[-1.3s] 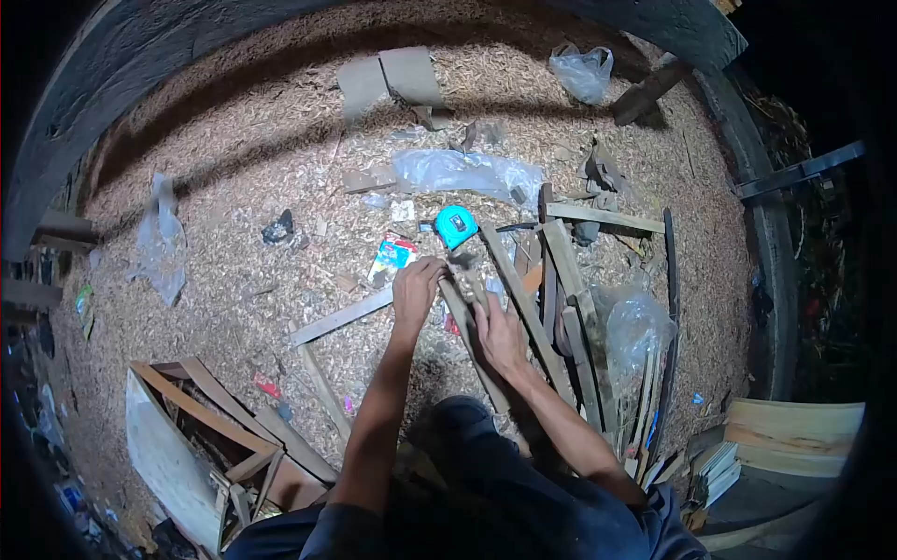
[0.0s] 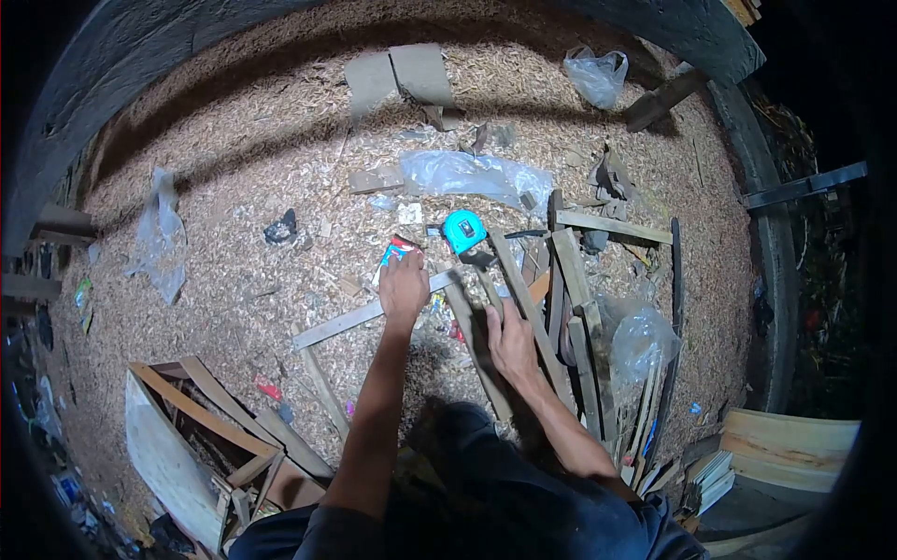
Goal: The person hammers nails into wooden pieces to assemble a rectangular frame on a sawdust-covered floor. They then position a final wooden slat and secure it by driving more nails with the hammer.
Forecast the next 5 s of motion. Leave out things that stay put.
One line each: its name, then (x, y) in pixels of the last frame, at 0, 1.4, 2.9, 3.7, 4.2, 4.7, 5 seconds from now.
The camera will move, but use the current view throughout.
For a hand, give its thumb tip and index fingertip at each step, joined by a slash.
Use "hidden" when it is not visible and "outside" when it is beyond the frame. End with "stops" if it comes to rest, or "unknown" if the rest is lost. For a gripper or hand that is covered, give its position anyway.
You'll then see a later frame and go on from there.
hammer with wooden handle: (488, 284) (497, 303) (473, 275) (473, 274) (486, 284) (472, 296) (481, 291)
left hand: (420, 269)/(416, 259) (430, 267)/(420, 264) (436, 275)/(434, 270) (447, 271)/(449, 266) (454, 281)/(452, 274) stops
right hand: (488, 307)/(497, 307) (502, 327)/(510, 316) (451, 309)/(478, 294) (451, 307)/(477, 294) (484, 306)/(487, 301) (478, 315)/(485, 315) (481, 315)/(489, 314)

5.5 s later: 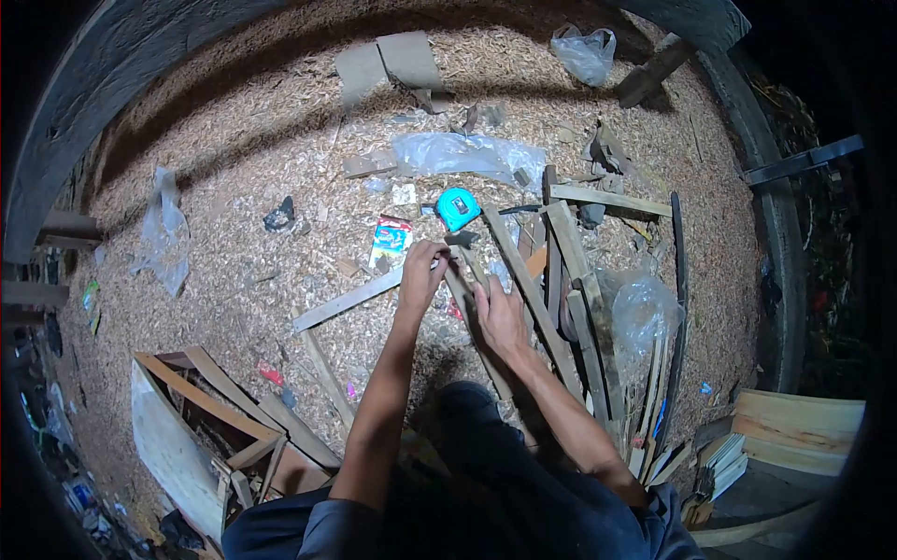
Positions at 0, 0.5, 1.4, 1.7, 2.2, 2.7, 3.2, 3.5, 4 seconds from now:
hammer with wooden handle: (472, 263) (488, 274) (478, 262) (476, 268) (466, 267) (487, 261) (464, 277) (487, 265) (470, 270)
left hand: (445, 257)/(444, 248) (446, 256)/(444, 250) (410, 233)/(402, 229) (413, 231)/(409, 252) stops
right hand: (477, 286)/(488, 288) (493, 299)/(500, 297) (485, 287)/(490, 277) (481, 290)/(489, 283) (479, 288)/(488, 284) (483, 283)/(493, 283) (474, 303)/(487, 299) (482, 289)/(491, 289) (478, 289)/(493, 289)

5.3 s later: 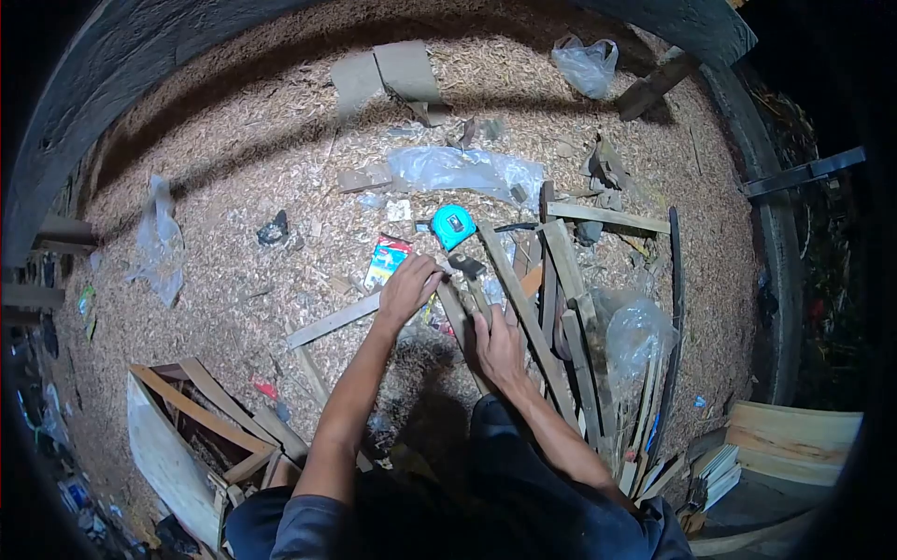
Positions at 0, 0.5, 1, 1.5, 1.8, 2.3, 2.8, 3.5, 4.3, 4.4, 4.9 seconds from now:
right hand: (476, 313)/(487, 310) (470, 313)/(485, 314) (484, 307)/(490, 302) (483, 299)/(473, 299) (485, 299)/(474, 303) (483, 298)/(470, 301) (479, 303)/(465, 305) (475, 306)/(468, 303) (480, 300)/(472, 305) (478, 305)/(469, 308) (476, 314)/(483, 293)

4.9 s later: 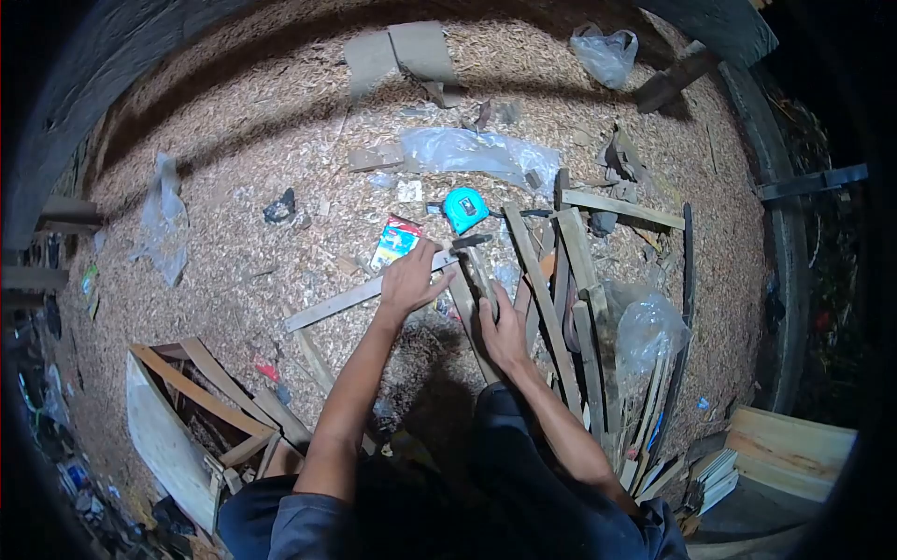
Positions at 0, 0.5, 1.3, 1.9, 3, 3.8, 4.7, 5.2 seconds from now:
left hand: (453, 270)/(437, 248) (446, 271)/(424, 257) (435, 269)/(427, 260) stops
right hand: (486, 301)/(494, 279) (481, 308)/(485, 284) (478, 305)/(486, 287) (480, 303)/(486, 283) (491, 298)/(499, 273) (480, 296)/(480, 272) (487, 305)/(488, 285) (487, 306)/(494, 297)

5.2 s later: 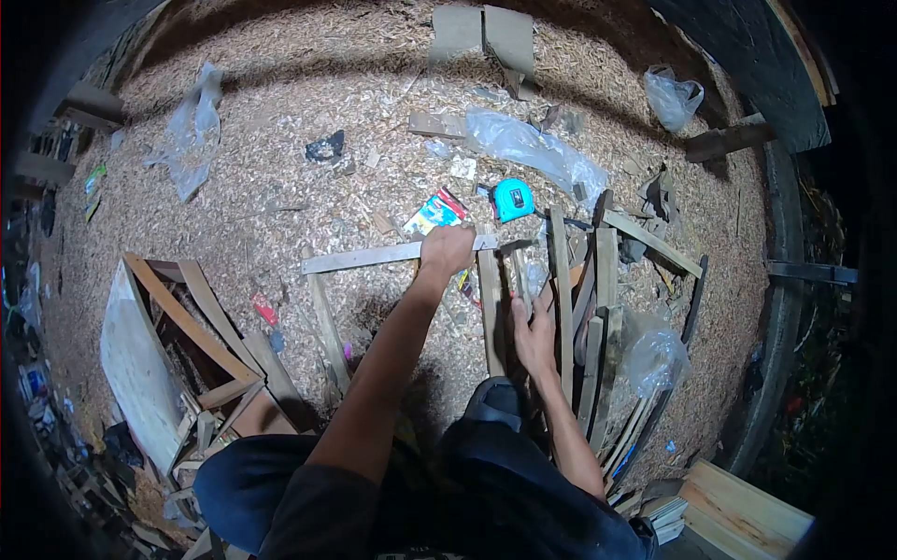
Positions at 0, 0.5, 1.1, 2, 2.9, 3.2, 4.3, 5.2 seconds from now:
hammer with wooden handle: (521, 276) (480, 324) (514, 282) (510, 271) (514, 261) stops
brown wooden slat: (492, 314) (492, 314) (492, 314) (494, 312) (495, 300) stops
left hand: (468, 249)/(462, 242) (465, 249)/(460, 239) (462, 248)/(462, 236) (466, 247)/(461, 238) (467, 242)/(462, 231) (467, 236)/(459, 225) stops
right hand: (521, 298)/(525, 292) (493, 343)/(496, 341) (522, 300)/(525, 294) (482, 307)/(512, 294) (481, 293)/(513, 288) stops

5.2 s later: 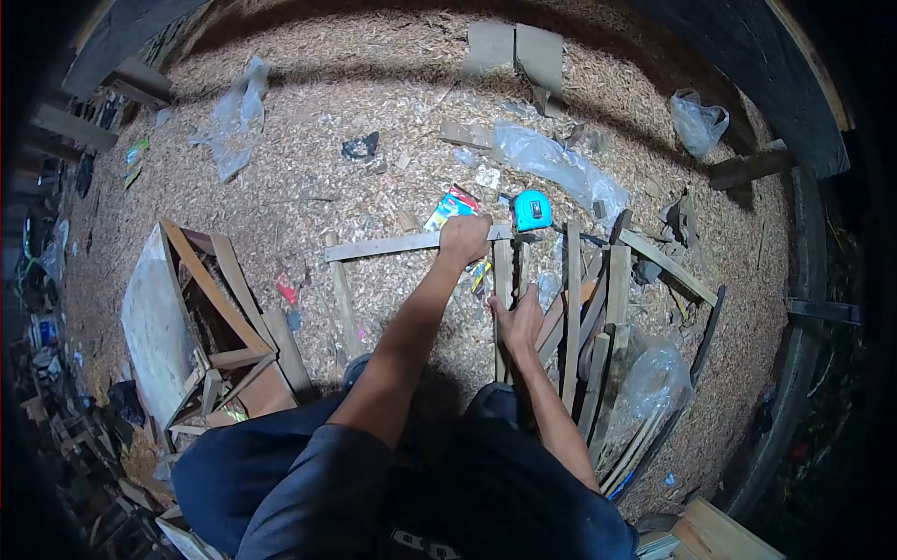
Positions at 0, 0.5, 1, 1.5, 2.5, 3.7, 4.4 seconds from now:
left hand: (482, 239)/(480, 230) (485, 237)/(481, 227) (487, 235)/(484, 226) (486, 236)/(485, 224) (483, 233)/(482, 219) (491, 236)/(479, 220) (509, 237)/(485, 216)
right hand: (492, 298)/(523, 294) (492, 294)/(523, 291) (498, 294)/(524, 289) (497, 290)/(523, 281) (501, 286)/(524, 287) (496, 285)/(521, 275) (496, 282)/(519, 273)

